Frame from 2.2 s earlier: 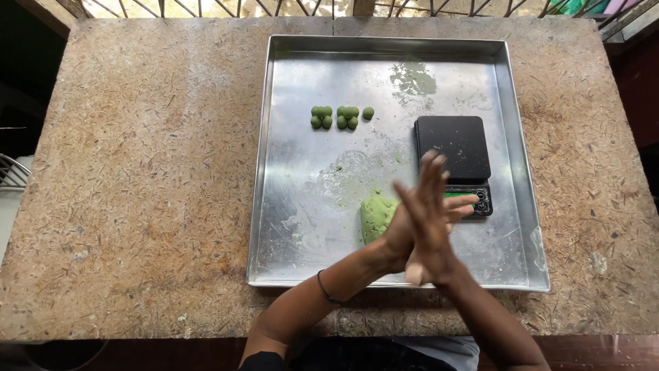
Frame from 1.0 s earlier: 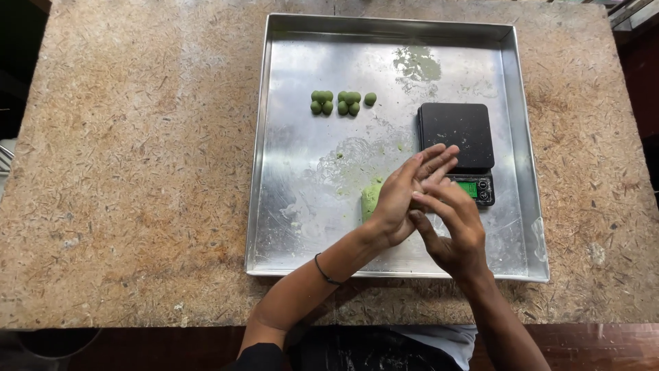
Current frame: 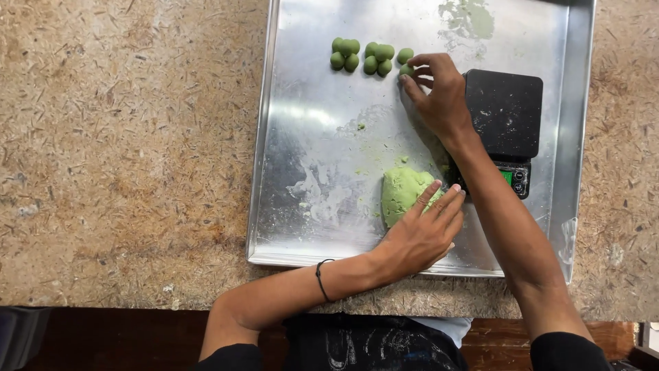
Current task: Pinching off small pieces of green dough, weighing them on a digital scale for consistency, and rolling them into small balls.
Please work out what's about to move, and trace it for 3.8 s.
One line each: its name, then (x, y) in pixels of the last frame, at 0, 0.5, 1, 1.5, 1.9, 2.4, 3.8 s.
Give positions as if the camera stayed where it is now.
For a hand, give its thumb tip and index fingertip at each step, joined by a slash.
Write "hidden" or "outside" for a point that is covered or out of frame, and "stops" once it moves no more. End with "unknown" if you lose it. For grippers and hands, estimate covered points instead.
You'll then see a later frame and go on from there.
left hand: (453, 239)/(461, 211) (458, 238)/(467, 211) (420, 245)/(425, 172) (417, 238)/(423, 177) (419, 237)/(422, 177) (420, 237)/(422, 177) (403, 115)/(399, 128)
right hand: (402, 80)/(411, 65) (408, 79)/(413, 60) (447, 200)/(441, 182) (432, 233)/(437, 207) (424, 227)/(434, 211) (437, 231)/(438, 218) (466, 105)/(480, 127)

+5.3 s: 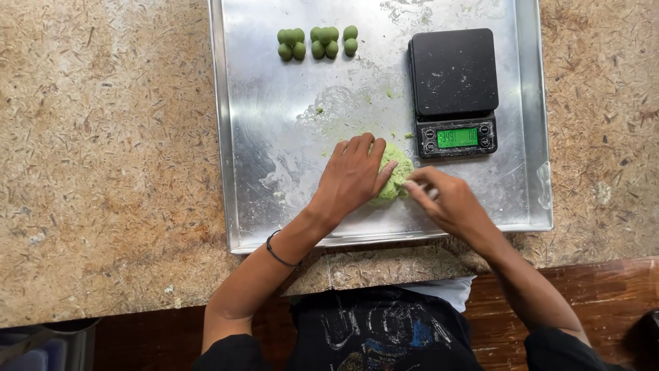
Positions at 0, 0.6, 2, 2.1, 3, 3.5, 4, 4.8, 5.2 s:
left hand: (394, 164)/(378, 149) (395, 164)/(379, 150) (396, 164)/(379, 150) (396, 164)/(380, 151) (397, 166)/(380, 151) (413, 171)/(412, 148) (421, 182)/(428, 171) (416, 193)/(414, 182) (418, 192)/(421, 184)
right hand: (412, 188)/(414, 185) (502, 144)/(449, 150) (479, 128)/(467, 128) (480, 129)/(470, 134) (466, 168)/(482, 151) (459, 183)/(475, 163) (446, 194)/(463, 170) (458, 198)/(458, 171) (469, 193)/(462, 165)

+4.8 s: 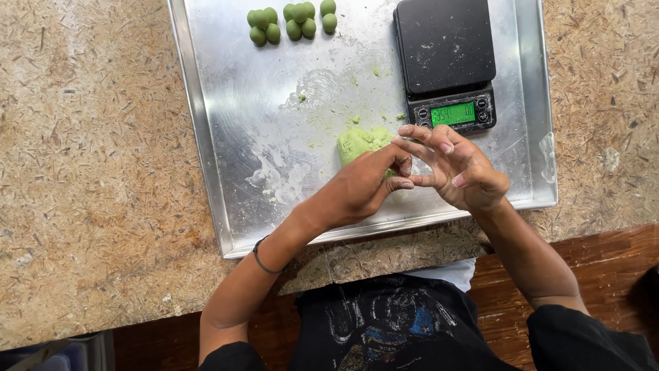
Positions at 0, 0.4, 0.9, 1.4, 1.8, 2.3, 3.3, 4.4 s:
left hand: (408, 183)/(406, 170) (411, 181)/(413, 172) (412, 178)/(417, 171) (407, 175)/(417, 168) (405, 172)/(415, 166) (404, 165)/(422, 166) (403, 170)/(412, 164) (392, 171)/(397, 168)
right hand: (454, 184)/(453, 154) (466, 178)/(457, 148) (485, 169)/(463, 143) (493, 165)/(467, 139) (499, 169)/(475, 141) (505, 156)/(468, 137) (469, 197)/(423, 152) (445, 219)/(396, 174)

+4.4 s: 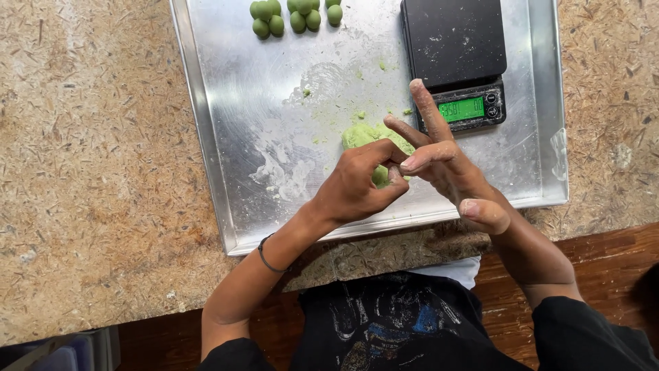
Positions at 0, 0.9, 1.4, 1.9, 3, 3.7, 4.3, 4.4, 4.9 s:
small piece of green dough: hidden hidden hidden hidden (414, 178) (460, 37) (447, 37) stops
left hand: (399, 168)/(405, 165) (401, 169)/(408, 162) (376, 155)/(385, 113) (389, 193)/(392, 136) stops
right hand: (456, 219)/(404, 171) (475, 184)/(422, 151) (414, 150)/(409, 121) (398, 181)/(395, 156) (412, 186)/(412, 176) (455, 36)/(467, 35) (408, 184)/(401, 169) (408, 185)/(404, 169) (401, 183)/(406, 169)

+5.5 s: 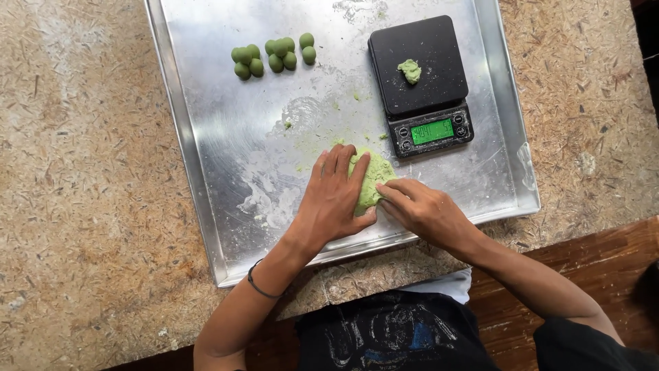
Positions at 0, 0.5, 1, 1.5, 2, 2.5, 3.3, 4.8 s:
small piece of green dough: (410, 71) (410, 71) (410, 71) (410, 71) (410, 71) (410, 71) (407, 70) (396, 124)
left hand: (376, 212)/(366, 159) (375, 213)/(367, 159) (375, 212)/(365, 157) (376, 212)/(365, 155) (373, 210)/(367, 157) (376, 210)/(366, 157) (374, 210)/(365, 156) (395, 138)/(403, 108)
right hand: (384, 201)/(380, 192) (391, 217)/(396, 210) (419, 65)/(420, 65) (419, 70)/(412, 62) (390, 191)/(385, 181) (386, 199)/(391, 190) (405, 83)/(412, 58) (397, 111)/(370, 128)

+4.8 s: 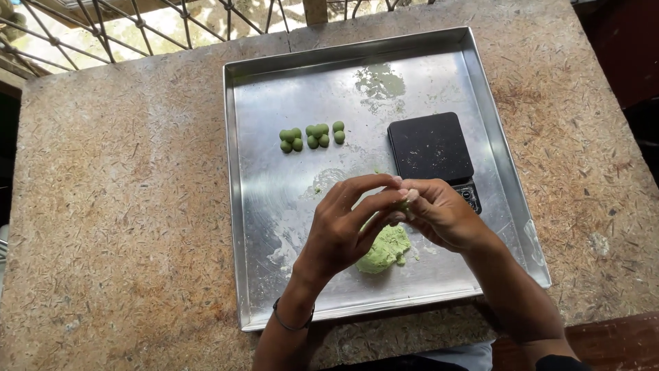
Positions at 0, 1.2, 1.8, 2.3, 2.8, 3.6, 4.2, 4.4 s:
small piece of green dough: (404, 203) (390, 214) (396, 212) (392, 214) (391, 212) (410, 224) (381, 214) (383, 211)
left hand: (401, 214)/(405, 194) (390, 206)/(383, 205) (417, 233)/(393, 216) (384, 217)/(387, 227) (395, 223)/(387, 217) (408, 245)/(414, 208) (395, 218)/(386, 210) (390, 216)/(391, 204)
right hand: (406, 192)/(385, 203) (388, 213)/(382, 226) (402, 201)/(407, 233) (402, 215)/(397, 242) (400, 224)/(403, 232) (414, 226)/(398, 227) (380, 227)/(385, 221) (390, 216)/(391, 222)

